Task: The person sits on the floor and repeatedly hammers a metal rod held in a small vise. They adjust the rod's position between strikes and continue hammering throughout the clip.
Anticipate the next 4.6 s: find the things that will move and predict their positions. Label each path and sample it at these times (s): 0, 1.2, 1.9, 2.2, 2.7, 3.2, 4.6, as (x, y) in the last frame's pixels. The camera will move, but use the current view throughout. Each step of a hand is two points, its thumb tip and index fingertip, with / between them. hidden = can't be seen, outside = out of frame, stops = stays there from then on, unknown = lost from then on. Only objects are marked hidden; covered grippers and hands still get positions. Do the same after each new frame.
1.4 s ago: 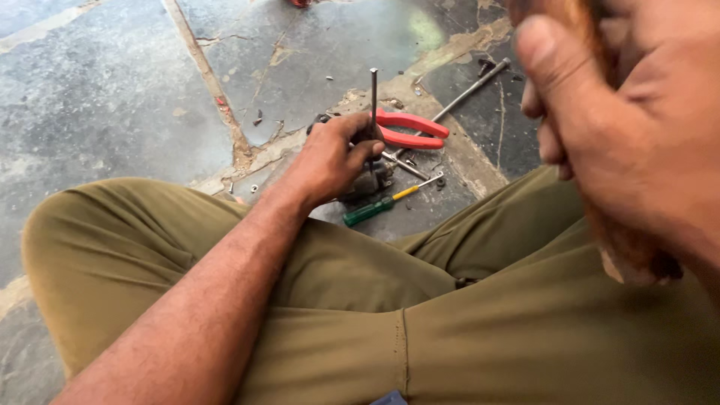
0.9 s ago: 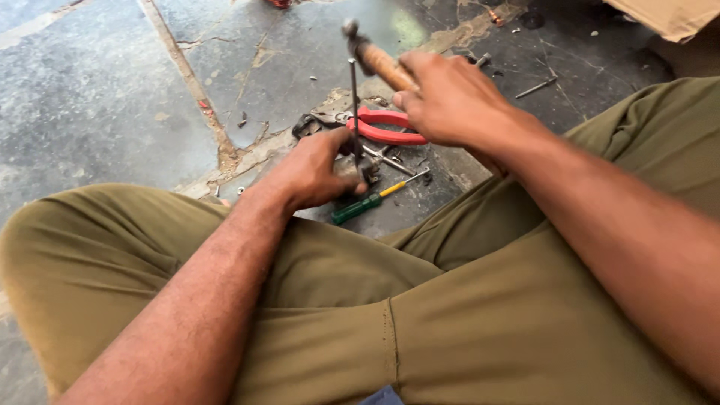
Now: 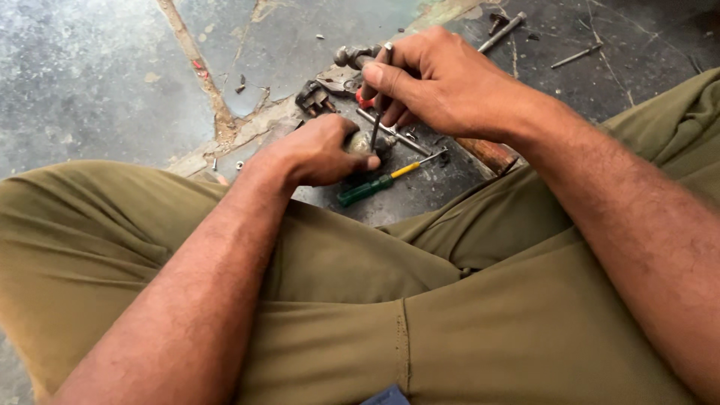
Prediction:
ball-peen hammer with wooden handle: (425, 109) (425, 109) (425, 109) (425, 109) (425, 109) (425, 109) (424, 83)
thin metal rod (punch): (380, 99) (385, 65) (381, 70) (379, 75) (377, 80) (375, 82) (376, 88)
left hand: (372, 168)/(356, 153) (350, 106)/(365, 94) (354, 105)/(363, 94) (353, 96)/(364, 91) (360, 103)/(364, 90) (359, 107)/(360, 101) (380, 107)/(375, 98)
right hand: (367, 70)/(375, 98) (377, 25)/(383, 66) (374, 34)/(379, 70) (371, 43)/(378, 76) (368, 48)/(376, 82) (367, 51)/(373, 82) (413, 86)/(423, 70)

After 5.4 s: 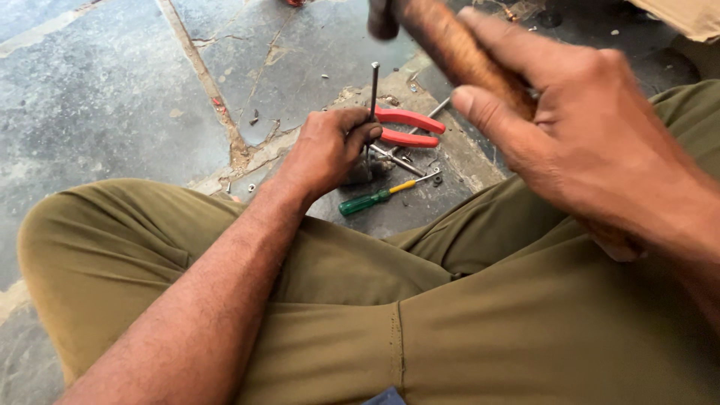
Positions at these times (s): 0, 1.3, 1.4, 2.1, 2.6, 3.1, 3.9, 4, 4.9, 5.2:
ball-peen hammer with wooden handle: (484, 79) (486, 77) (477, 97) (609, 80) (499, 77) (454, 102) (401, 128) (401, 132) (409, 132) (409, 132)
thin metal rod (punch): (372, 113) (367, 110) (366, 115) (365, 114) (376, 112) (328, 99) (363, 90) (364, 92) (391, 87) (399, 77)
cylindrical metal motor part: (359, 170) (359, 170) (359, 170) (359, 170) (359, 170) (359, 170) (359, 170) (359, 170) (346, 190) (354, 181)
left hand: (375, 129)/(376, 117) (370, 130)/(369, 123) (371, 129)/(370, 122) (370, 129)/(366, 124) (368, 136)/(368, 128) (341, 112)/(340, 118) (357, 110)/(357, 108) (357, 113)/(356, 113) (363, 195)/(332, 189) (358, 195)/(337, 178)
right hand: (460, 98)/(468, 7) (463, 94)/(473, 7) (449, 114)/(459, 27) (439, 106)/(450, 47) (466, 77)/outside (427, 103)/(425, 67) (387, 129)/(401, 107) (377, 126)/(393, 102) (425, 27)/(413, 60) (422, 21)/(410, 58)

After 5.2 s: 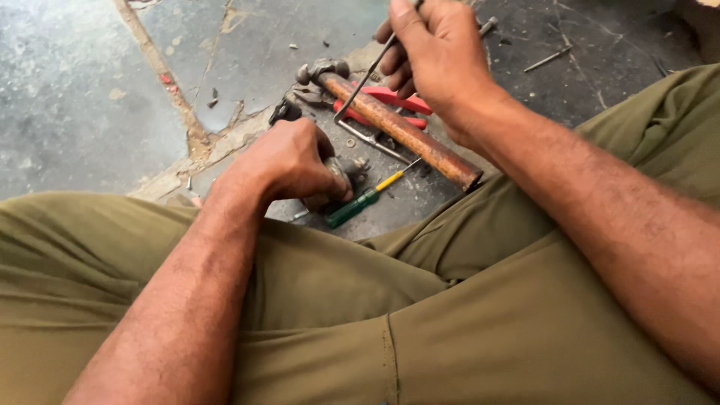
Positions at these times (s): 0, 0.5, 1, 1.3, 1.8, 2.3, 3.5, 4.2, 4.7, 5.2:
ball-peen hammer with wooden handle: (386, 120) (386, 120) (386, 120) (386, 120) (389, 116) (391, 102) (416, 46) (399, 61) (404, 81) (518, 44)
thin metal rod (punch): (376, 63) (371, 70) (369, 72) (365, 72) (300, 57) (296, 62) (332, 88) (324, 87) (326, 92) (317, 88)
cylindrical metal motor part: (333, 180) (322, 149) (322, 153) stops
left hand: (338, 194)/(315, 175) (339, 162)/(316, 125) (352, 133)/(335, 99) (359, 107)/(348, 86) (314, 79)/(306, 79) (309, 78)/(300, 70) (338, 110)/(331, 98) (330, 105)/(328, 95) (334, 108)/(332, 98) (324, 106)/(322, 96)
right hand: outside/(387, 41) (383, 13)/(377, 55) (374, 23)/(371, 59) (372, 26)/(367, 59) (371, 125)/(384, 75) (402, 116)/(398, 91) (391, 62)/outside (371, 88)/outside (374, 93)/outside outside

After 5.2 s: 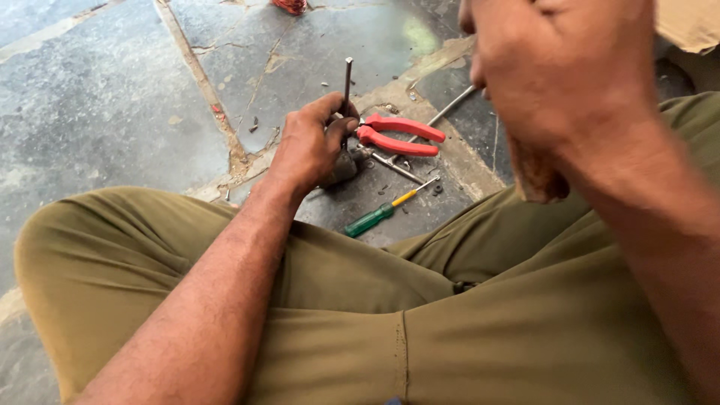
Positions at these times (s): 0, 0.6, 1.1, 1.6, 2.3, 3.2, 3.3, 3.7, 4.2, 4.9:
ball-peen hammer with wooden handle: (523, 68) (500, 23) outside (438, 80) (399, 84) (424, 76) (418, 80) (419, 82) (422, 79) (441, 82)
thin metal rod (punch): (347, 104) (356, 101) (353, 99) (352, 93) (367, 107) (393, 99) (390, 100) (390, 110) (393, 106) (415, 104)
cylindrical metal motor part: (340, 168) (340, 168) (340, 168) (340, 168) (344, 165) (366, 165) (367, 167) (367, 170) (367, 166) (371, 177)
left hand: (351, 120)/(350, 111) (357, 119)/(356, 113) (356, 118)/(355, 111) (359, 127)/(353, 119) (353, 198)/(333, 148) (373, 194)/(368, 143) (374, 196)/(371, 137) (376, 191)/(372, 145) (379, 195)/(359, 141) (375, 200)/(365, 170)
right hand: outside/(462, 21) (436, 3)/outside (406, 48)/outside (411, 85)/(423, 60) (359, 74)/(380, 67) (387, 60)/(405, 63) (381, 68)/(398, 70) (380, 79)/(405, 72) (386, 76)/(412, 75) (411, 63)/(425, 73)

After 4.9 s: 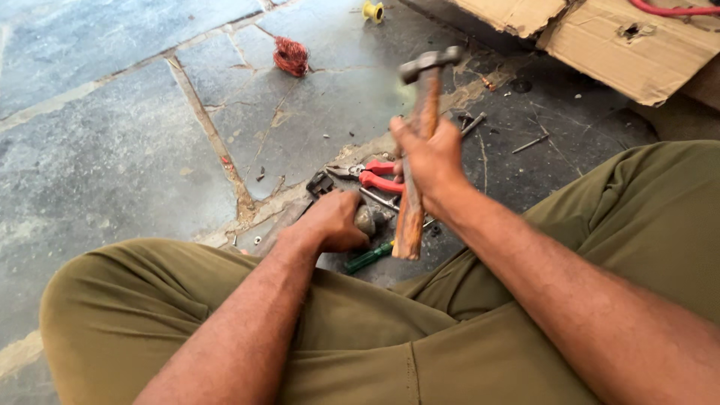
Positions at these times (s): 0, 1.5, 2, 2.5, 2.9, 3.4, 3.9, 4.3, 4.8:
ball-peen hammer with wooden handle: (420, 141) (404, 118) (421, 113) (437, 108) (434, 138) (432, 162) (481, 131) (433, 130) (505, 132)
thin metal rod (punch): (398, 158) (370, 141) (339, 137) (352, 143) (358, 146) (359, 149) (355, 147) stops
cylindrical metal motor part: (361, 220) (355, 196) stops
left hand: (365, 242)/(356, 214) (369, 171)/(370, 161) (350, 160)/(345, 154) (357, 167)/(349, 157) (362, 169)/(354, 159) (361, 171)/(356, 161) (357, 170)/(352, 160) stops
right hand: (394, 124)/(406, 132) (370, 128)/(398, 106) (384, 107)/(410, 93) (394, 83)/(415, 71) (407, 126)/(419, 68) (395, 140)/(406, 81) (431, 31)/(421, 10) (407, 122)/(426, 61) (409, 95)/(422, 40)

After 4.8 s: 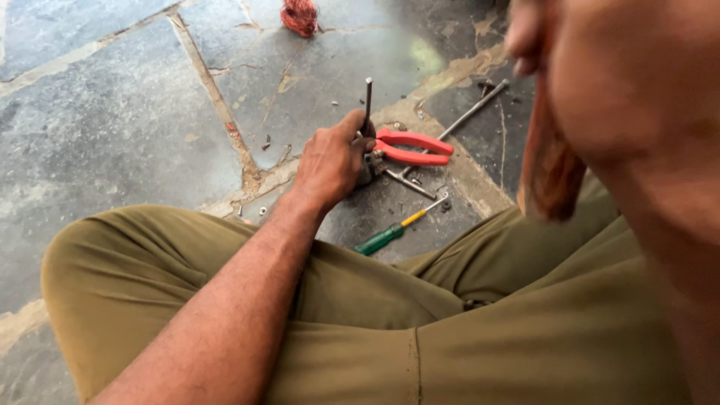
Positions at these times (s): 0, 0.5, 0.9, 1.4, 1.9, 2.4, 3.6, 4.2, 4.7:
ball-peen hammer with wooden handle: (551, 90) (464, 97) (442, 143) (444, 107) (460, 73) (464, 118) (451, 106) (420, 145) (422, 144)
thin metal rod (punch): (367, 116) (366, 113) (366, 124) (363, 110) (360, 109) (368, 127) (366, 131) (392, 196) (376, 159)
cylindrical metal motor part: (367, 169) (367, 169) (367, 169) (367, 169) (362, 165) (362, 176) (359, 170) (350, 178) (339, 149)
left hand: (371, 140)/(363, 129) (364, 138)/(362, 128) (366, 137)/(363, 126) (366, 141)/(359, 134) (371, 167)/(361, 144) (366, 164)/(362, 156) (363, 166)/(362, 158) (365, 208)/(338, 165) (355, 166)/(328, 139)
right hand: (439, 44)/outside (436, 50)/(443, 28) (419, 121)/(417, 80) (418, 79)/(408, 53) (432, 46)/outside (427, 34)/(432, 42) (431, 104)/(437, 68) (407, 189)/(387, 130) (377, 162)/(373, 174)

